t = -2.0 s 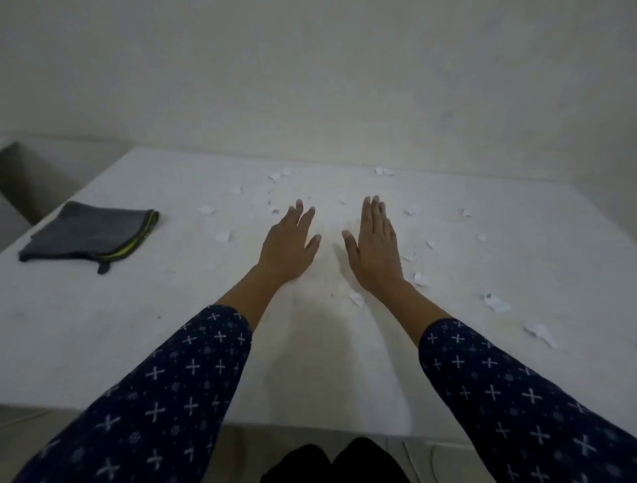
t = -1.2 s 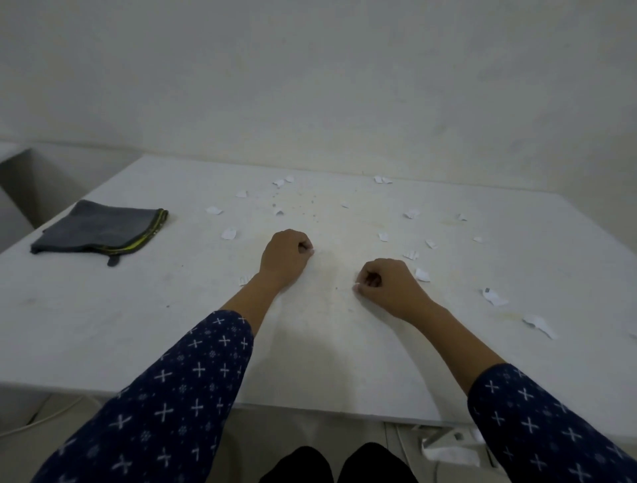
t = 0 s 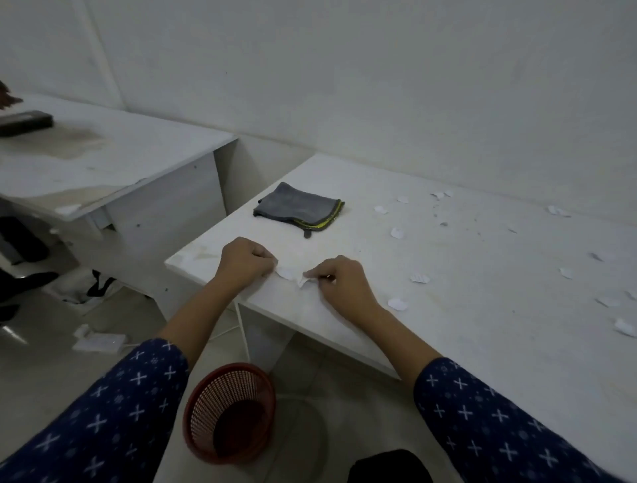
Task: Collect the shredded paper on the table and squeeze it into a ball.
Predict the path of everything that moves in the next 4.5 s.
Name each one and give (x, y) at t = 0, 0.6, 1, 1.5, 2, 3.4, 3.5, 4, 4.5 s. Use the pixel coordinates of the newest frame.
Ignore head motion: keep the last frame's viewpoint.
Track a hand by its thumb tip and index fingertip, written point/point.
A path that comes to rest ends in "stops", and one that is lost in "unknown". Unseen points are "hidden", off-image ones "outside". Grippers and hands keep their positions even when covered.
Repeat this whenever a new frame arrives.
white paper scrap: (397, 304) (397, 304) (397, 307) (383, 280) (293, 272) hidden hidden hidden hidden
white paper scrap: (419, 278) (419, 278) (418, 281) (407, 274) (310, 276) hidden hidden hidden hidden
white paper scrap: (397, 233) (397, 233) (397, 233) (397, 233) (397, 233) (393, 225) (387, 225) (301, 257) hidden
white paper scrap: (443, 221) (443, 221) (443, 221) (443, 221) (443, 221) (427, 219) (413, 222) (311, 274) hidden
left hand: (271, 263)/(273, 262) (400, 289)/(393, 270) (392, 299)/(400, 299) (372, 273)/(377, 268) (291, 266)/(296, 263) (389, 226)/(394, 215) (381, 225)/(384, 220) (296, 255)/(297, 255) (305, 258)/(312, 242)
right hand: (326, 278)/(307, 275) (426, 267)/(424, 261) (417, 280)/(422, 278) (408, 268)/(410, 268) (320, 280)/(317, 277) (433, 217)/(428, 219) (416, 222)/(414, 223) (321, 273)/(314, 272) (350, 259)/(337, 239)

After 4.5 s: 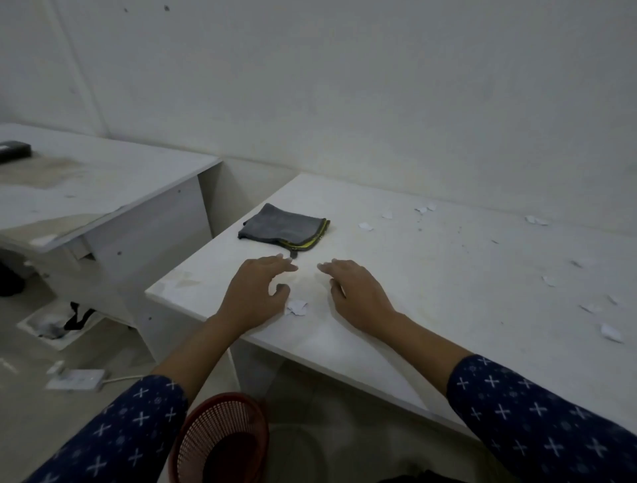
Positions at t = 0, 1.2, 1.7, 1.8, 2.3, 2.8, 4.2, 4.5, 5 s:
white paper scrap: (365, 226) (365, 225) (334, 248) (311, 263) (279, 293) hidden hidden hidden hidden
white paper scrap: (387, 215) (386, 215) (359, 232) (339, 254) (293, 302) hidden hidden hidden hidden
white paper scrap: (421, 210) (421, 210) (421, 210) (421, 210) (421, 210) (421, 210) (419, 205) (398, 218) (335, 264)
white paper scrap: (432, 207) (432, 207) (432, 207) (432, 207) (432, 207) (432, 207) (429, 206) (412, 216) (345, 270)
left hand: (292, 280)/(298, 263) (360, 227)/(360, 223) (328, 246)/(327, 242) (309, 260)/(307, 255) (272, 288)/(274, 283) (357, 253)/(359, 238) (414, 210)/(414, 206) (390, 218)/(396, 215) (324, 261)/(332, 258)
right hand: (337, 278)/(323, 259) (393, 219)/(388, 212) (356, 235)/(363, 222) (333, 260)/(339, 247) (295, 306)/(294, 293) (387, 262)/(388, 244) (430, 210)/(433, 209) (416, 217)/(418, 220) (349, 274)/(348, 272)

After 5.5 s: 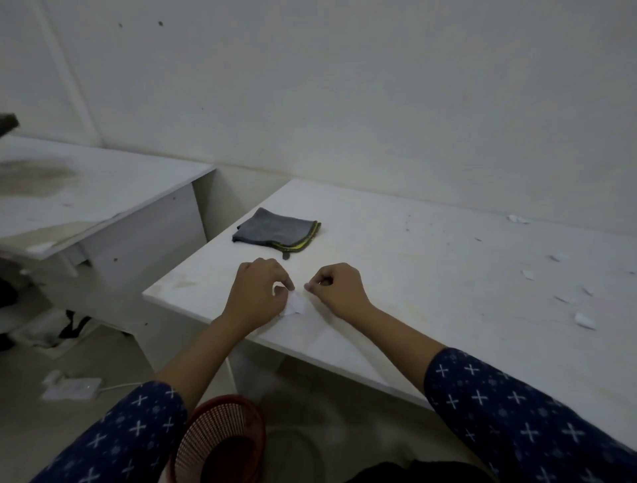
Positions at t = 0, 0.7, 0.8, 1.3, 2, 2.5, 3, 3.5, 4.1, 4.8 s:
white paper scrap: (527, 274) (527, 274) (527, 274) (516, 276) (497, 280) (366, 280) (285, 289) hidden hidden hidden
white paper scrap: (565, 299) (566, 296) (566, 296) (566, 294) (526, 287) (388, 299) (300, 297) hidden hidden hidden
white paper scrap: (584, 321) (584, 321) (584, 321) (584, 321) (584, 321) (584, 321) (584, 321) (584, 321) (576, 312) (568, 302)
left hand: (284, 285)/(292, 287) (489, 283)/(485, 265) (512, 278)/(505, 263) (535, 273)/(527, 267) (492, 278)/(498, 274) (354, 277)/(363, 277) (275, 283)/(284, 284) (383, 295)/(389, 272) (595, 316)/(590, 293) (577, 308)/(571, 300)
right hand: (306, 285)/(310, 290) (532, 290)/(538, 269) (560, 293)/(563, 273) (575, 298)/(566, 292) (536, 294)/(532, 288) (393, 302)/(391, 296) (307, 295)/(304, 292) (424, 289)/(411, 276) (615, 298)/(611, 280) (602, 291)/(588, 290)

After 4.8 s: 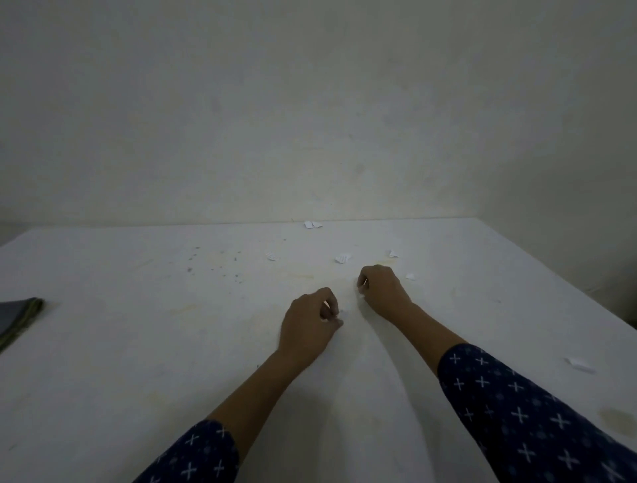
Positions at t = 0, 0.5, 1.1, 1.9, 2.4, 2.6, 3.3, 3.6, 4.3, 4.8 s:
white paper scrap: (336, 316) (234, 332) outside hidden hidden hidden hidden hidden hidden hidden
white paper scrap: (361, 287) (254, 313) outside hidden hidden hidden hidden hidden hidden hidden
white paper scrap with a dark mark: (431, 341) (431, 341) (431, 341) (431, 341) (431, 341) (431, 341) (443, 347) (420, 351) (137, 389) outside
white paper scrap: (473, 364) (473, 364) (473, 364) (473, 364) (472, 364) (471, 363) (470, 363) (453, 354) (166, 411) outside
left hand: (344, 318)/(336, 315) (225, 337)/(220, 334) outside (112, 409)/(117, 360) (399, 372)/(393, 332) (431, 344)/(421, 320) (431, 335)/(438, 335) (409, 339)/(416, 342) (100, 393)/(119, 387) outside
right hand: (371, 286)/(362, 287) (252, 313)/(253, 312) outside (148, 404)/(163, 352) (427, 374)/(428, 334) (482, 366)/(475, 335) (470, 363)/(468, 355) (464, 354)/(463, 356) (176, 412)/(175, 405) outside

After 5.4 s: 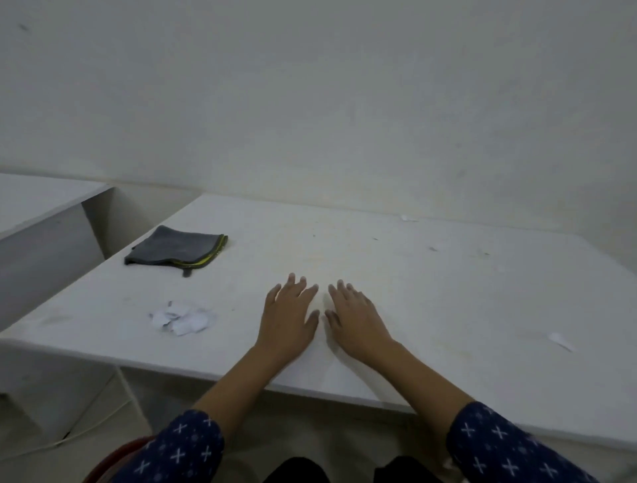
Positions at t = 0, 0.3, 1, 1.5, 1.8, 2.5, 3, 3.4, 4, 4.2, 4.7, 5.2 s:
white paper scrap: (560, 342) (560, 342) (566, 344) (546, 331) (480, 299) (256, 302) (177, 306) hidden hidden hidden hidden hidden
white paper scrap: outside outside outside (626, 344) (502, 319) (274, 311) (194, 313) hidden hidden hidden hidden hidden
white paper scrap: (435, 248) (435, 248) (435, 248) (435, 248) (435, 248) (435, 248) (435, 248) (435, 248) (435, 248) (435, 248) (436, 243) (420, 243)
white paper scrap: (485, 252) (485, 252) (485, 252) (485, 252) (485, 252) (485, 252) (485, 252) (485, 252) (485, 252) (484, 251) (481, 249) (444, 243)
left hand: (318, 304)/(316, 276) (456, 329)/(453, 300) (566, 340)/(570, 347) (536, 332)/(550, 333) (478, 300)/(479, 307) (245, 300)/(248, 297) (170, 297)/(173, 296) (244, 283)/(247, 268) (434, 264)/(431, 250) (438, 253)/(434, 240) (430, 243)/(432, 248) (413, 241)/(418, 242)
right hand: (328, 305)/(331, 278) (474, 323)/(476, 296) outside (627, 347)/(616, 343) (504, 320)/(495, 320) (275, 312)/(272, 306) (198, 305)/(203, 312) (272, 285)/(265, 278) (462, 268)/(466, 256) (479, 256)/(479, 244) (489, 249)/(481, 250) (448, 247)/(448, 247)

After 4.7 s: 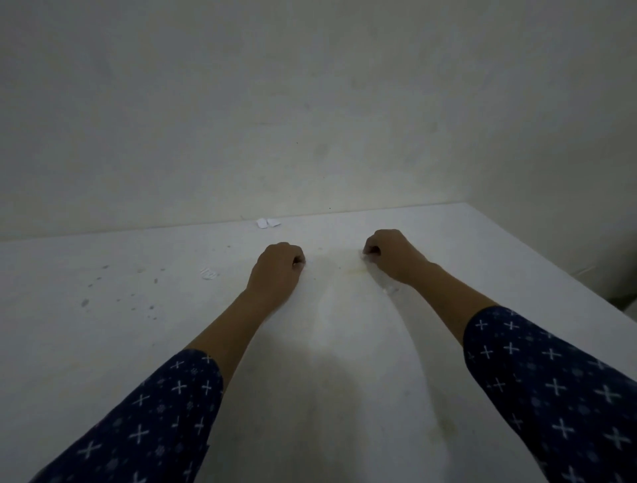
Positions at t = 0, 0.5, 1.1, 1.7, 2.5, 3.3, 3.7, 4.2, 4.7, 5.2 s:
white paper scrap: (303, 263) (266, 282) outside outside hidden hidden hidden hidden hidden hidden
white paper scrap: (366, 254) (305, 271) (21, 436) outside hidden hidden hidden hidden hidden hidden
small white paper scrap: (209, 274) (209, 274) (209, 274) (209, 274) (209, 274) (209, 274) (211, 253) (196, 253) (0, 387) outside
white paper scrap: (274, 222) (274, 222) (274, 222) (274, 222) (274, 222) (274, 222) (275, 223) (223, 245) (86, 374) outside
left hand: (294, 264)/(300, 269) (254, 280)/(262, 280) outside outside outside (219, 271)/(214, 260) (203, 248)/(210, 247) (184, 256)/(187, 245) outside outside
right hand: (376, 253)/(367, 255) (312, 276)/(312, 277) (41, 437)/(35, 435) outside outside/(15, 410) (275, 226)/(276, 219) (278, 224)/(282, 223) (220, 255)/(230, 239) (84, 389)/(94, 378) outside

